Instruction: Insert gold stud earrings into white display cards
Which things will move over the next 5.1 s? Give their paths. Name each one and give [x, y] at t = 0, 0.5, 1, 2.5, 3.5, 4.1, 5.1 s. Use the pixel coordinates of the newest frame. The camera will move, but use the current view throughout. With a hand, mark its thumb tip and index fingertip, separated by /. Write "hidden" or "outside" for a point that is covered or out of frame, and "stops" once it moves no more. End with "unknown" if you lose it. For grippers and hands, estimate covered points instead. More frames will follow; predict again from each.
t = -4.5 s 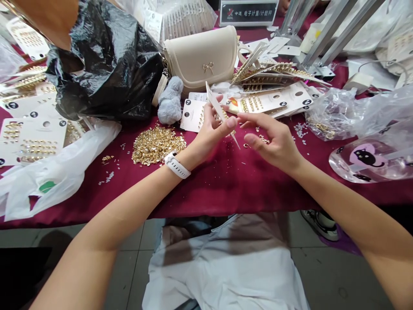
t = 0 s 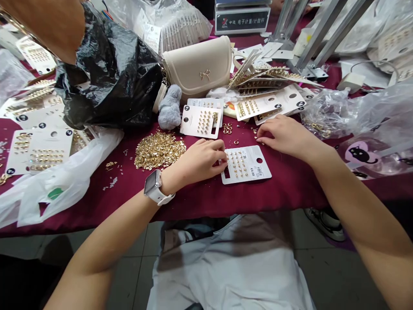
right hand: [258, 138]/[258, 139] [235, 154]/[235, 156] [229, 159]/[230, 162] [229, 160]/[228, 163] [231, 161]/[231, 162] stops

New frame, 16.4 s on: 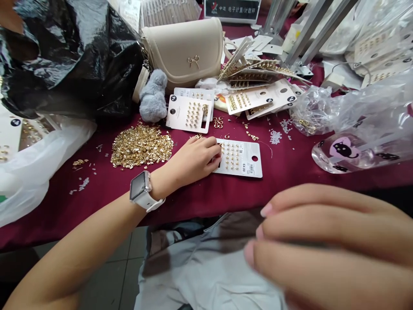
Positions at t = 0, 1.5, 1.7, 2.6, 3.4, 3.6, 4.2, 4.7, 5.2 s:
left hand: [220, 158]/[216, 159] [218, 159]/[214, 165] [218, 159]/[214, 165] [219, 160]/[214, 164] [218, 160]/[214, 165] [220, 162]/[217, 165] [223, 162]/[219, 168] [223, 163]/[219, 169] [224, 163]/[218, 171]
right hand: [266, 261]/[247, 260] [263, 132]/[258, 134] [264, 131]/[259, 134] [263, 135]/[259, 135] [260, 135]/[259, 137] [255, 134]/[254, 137] [231, 154]/[229, 158] [229, 156]/[227, 159] [228, 158]/[227, 159]

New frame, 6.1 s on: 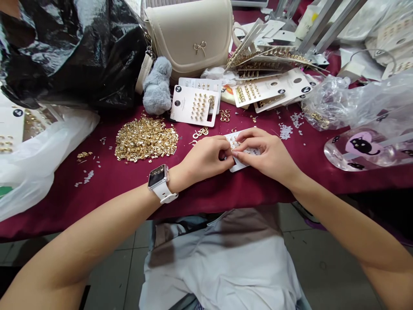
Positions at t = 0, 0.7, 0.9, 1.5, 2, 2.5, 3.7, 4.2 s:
left hand: [227, 158]/[225, 164] [227, 158]/[226, 164] [227, 158]/[225, 164] [227, 159]/[225, 164] [228, 158]/[224, 163] [228, 158]/[225, 164] [226, 156]/[223, 162] [208, 132]/[204, 129]
right hand: [234, 153]/[234, 157] [234, 153]/[234, 155] [234, 153]/[234, 156] [235, 150]/[233, 153] [235, 150]/[233, 155] [234, 150]/[232, 156] [231, 128]/[232, 132] [233, 118]/[229, 122]

